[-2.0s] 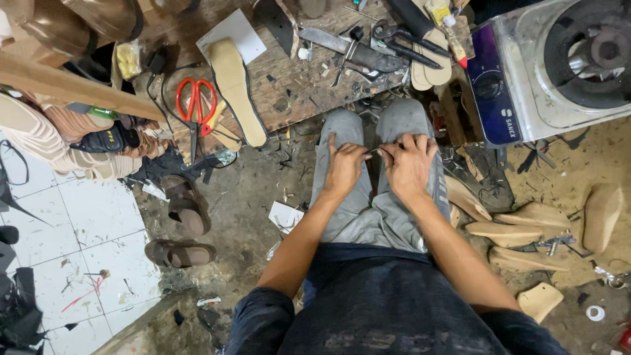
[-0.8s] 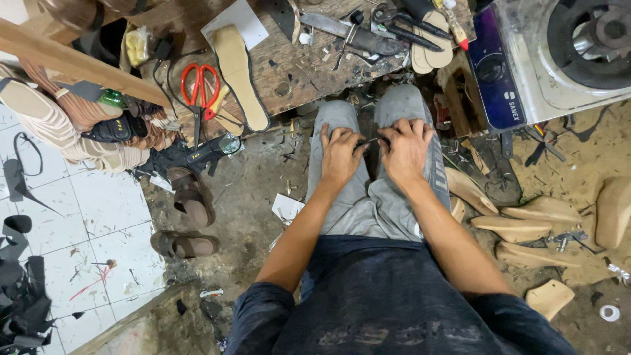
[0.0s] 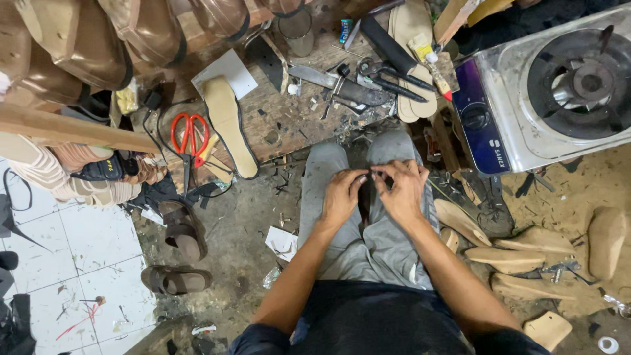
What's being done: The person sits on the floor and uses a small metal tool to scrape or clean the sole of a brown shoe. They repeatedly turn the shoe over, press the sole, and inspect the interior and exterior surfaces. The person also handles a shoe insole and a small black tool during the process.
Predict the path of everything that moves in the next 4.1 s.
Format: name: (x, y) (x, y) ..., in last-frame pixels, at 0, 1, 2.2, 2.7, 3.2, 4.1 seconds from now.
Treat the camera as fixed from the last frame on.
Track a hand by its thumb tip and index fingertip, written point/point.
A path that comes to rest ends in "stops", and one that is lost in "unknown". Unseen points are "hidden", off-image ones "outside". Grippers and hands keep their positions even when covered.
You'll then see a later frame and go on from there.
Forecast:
small thin metal tool: (367, 175) (354, 185) (356, 176) (356, 183) (358, 187) hidden
left hand: (362, 178)/(364, 171) (352, 192)/(348, 177) (352, 183)/(352, 175) (353, 191)/(350, 180) (361, 201)/(356, 182) (162, 68)/(90, 35)

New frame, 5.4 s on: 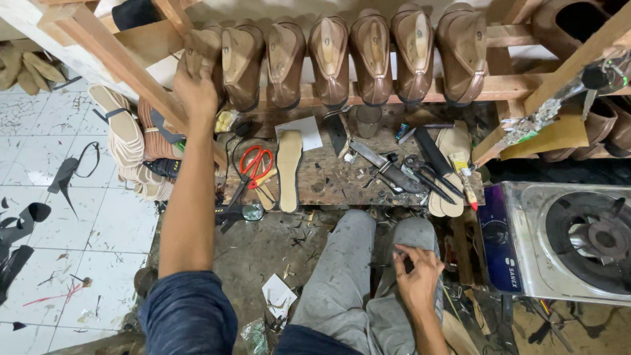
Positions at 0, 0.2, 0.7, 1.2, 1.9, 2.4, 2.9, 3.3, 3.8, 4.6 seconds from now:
bronze flat shoe with black sole: (203, 55) (187, 68) (328, 260) (410, 310) (397, 296) (382, 308) stops
wooden shoe last: (198, 49) (178, 59) (298, 237) (386, 279) hidden hidden hidden hidden hidden hidden
left hand: (200, 58)/(178, 41) (170, 72)/(168, 62) (244, 239)/(265, 223) (348, 248)/(373, 266) (372, 247)/(386, 251) (367, 247)/(369, 245) (378, 229)/(381, 236) (381, 233)/(389, 241) (372, 231)/(376, 238) (376, 232)/(380, 237)
right hand: (395, 257)/(397, 247) (394, 258)/(396, 246) (397, 284)/(407, 264) (411, 331)/(413, 314) (395, 296)/(400, 292) (387, 236)/(388, 245) (372, 231)/(375, 241) (380, 237)/(377, 246) (376, 237)/(376, 246) (380, 236)/(381, 243)

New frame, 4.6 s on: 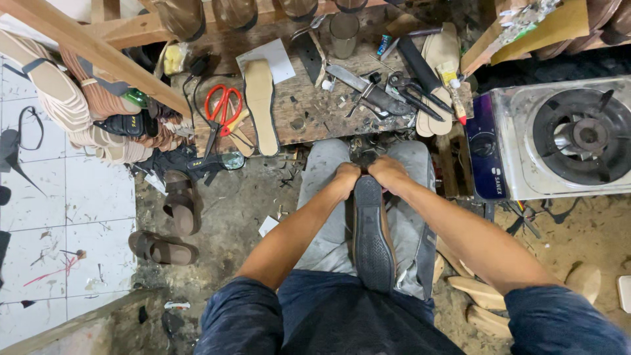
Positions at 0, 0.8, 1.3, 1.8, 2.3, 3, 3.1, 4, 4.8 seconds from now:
bronze flat shoe with black sole: (373, 234) (374, 236) (373, 236) (378, 234) (381, 239) (380, 243) (380, 242) (378, 244) (383, 242)
wooden shoe last: hidden hidden hidden hidden hidden hidden hidden (383, 197) (345, 271)
left hand: (364, 162)/(369, 167) (362, 163)/(367, 168) (361, 163)/(366, 168) (367, 163)/(371, 168) (371, 169)/(376, 170) (368, 172)/(373, 174) (367, 172)/(373, 176) (374, 172)/(379, 169) (313, 165)/(343, 169)
right hand: (368, 166)/(370, 173) (368, 167)/(371, 171) (365, 166)/(369, 173) (369, 163)/(370, 169) (379, 174)/(379, 177) (375, 180)/(372, 180) (377, 176)/(370, 179) (386, 184)/(382, 186) (413, 297)/(412, 237)

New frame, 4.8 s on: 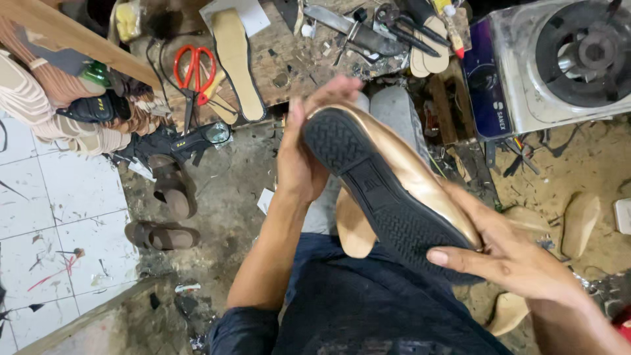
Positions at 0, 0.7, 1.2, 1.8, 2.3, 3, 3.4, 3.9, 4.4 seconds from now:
bronze flat shoe with black sole: (392, 189) (304, 161) (354, 149) (358, 157) (346, 153) (323, 142) (345, 127) (343, 155) (360, 153)
wooden shoe last: (355, 225) (366, 202) (387, 198) (407, 186) (452, 230) (449, 244) stops
left hand: (306, 115)/(339, 116) (271, 154)/(320, 150) (331, 136)/(365, 143) (336, 141)/(371, 146) (310, 155)/(322, 146) (289, 148)/(325, 135) (294, 127)/(329, 105) (288, 96)/(345, 81) (306, 93)/(360, 82)
right hand: (431, 240)/(424, 178) (345, 206)/(359, 149) (368, 200)/(380, 147) (397, 187)/(413, 134) (440, 205)/(454, 180) (457, 175)/(459, 162) (372, 211)/(382, 157) (379, 227)/(376, 178) (394, 189)/(358, 189)

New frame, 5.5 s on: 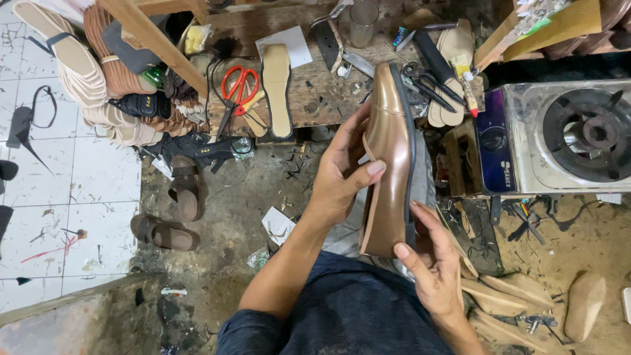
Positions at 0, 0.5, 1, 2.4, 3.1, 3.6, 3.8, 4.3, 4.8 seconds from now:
bronze flat shoe with black sole: (388, 160) (390, 180) (416, 184) (386, 173) (380, 187) (382, 190) (381, 168) (386, 117) (372, 147)
left hand: (382, 168)/(366, 107) (369, 168)/(369, 119) (386, 182)/(369, 132) (367, 181)/(370, 161) (390, 171)/(391, 154) (387, 189)/(389, 173) (359, 180)/(376, 180) (388, 207)/(384, 189) (324, 132)/(358, 118)
right hand: (398, 246)/(412, 206) (412, 248)/(409, 213) (444, 221)/(402, 212) (402, 199)/(429, 149) (411, 182)/(423, 138) (413, 177)/(414, 141) (400, 212)/(421, 168) (408, 208)/(409, 166) (409, 226)/(392, 184)

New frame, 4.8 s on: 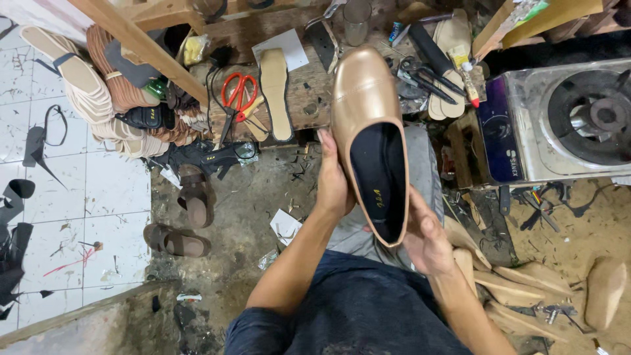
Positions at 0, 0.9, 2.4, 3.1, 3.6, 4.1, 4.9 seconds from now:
bronze flat shoe with black sole: (371, 146) (373, 157) (150, 11) (144, 6) hidden hidden hidden
bronze flat shoe with wooden last: hidden hidden outside outside (300, 130) (413, 211) (409, 225)
left hand: (321, 134)/(356, 117) (317, 145)/(324, 117) (168, 27)/(155, 38) outside (236, 158)/(246, 139) (371, 181)/(388, 190) (369, 180)/(383, 177)
right hand: (412, 223)/(394, 181) (402, 219)/(437, 188) (400, 202)/(398, 190) (404, 208)/(402, 198) (409, 181)/(436, 146) (426, 228)/(410, 232) (420, 234)/(414, 233)

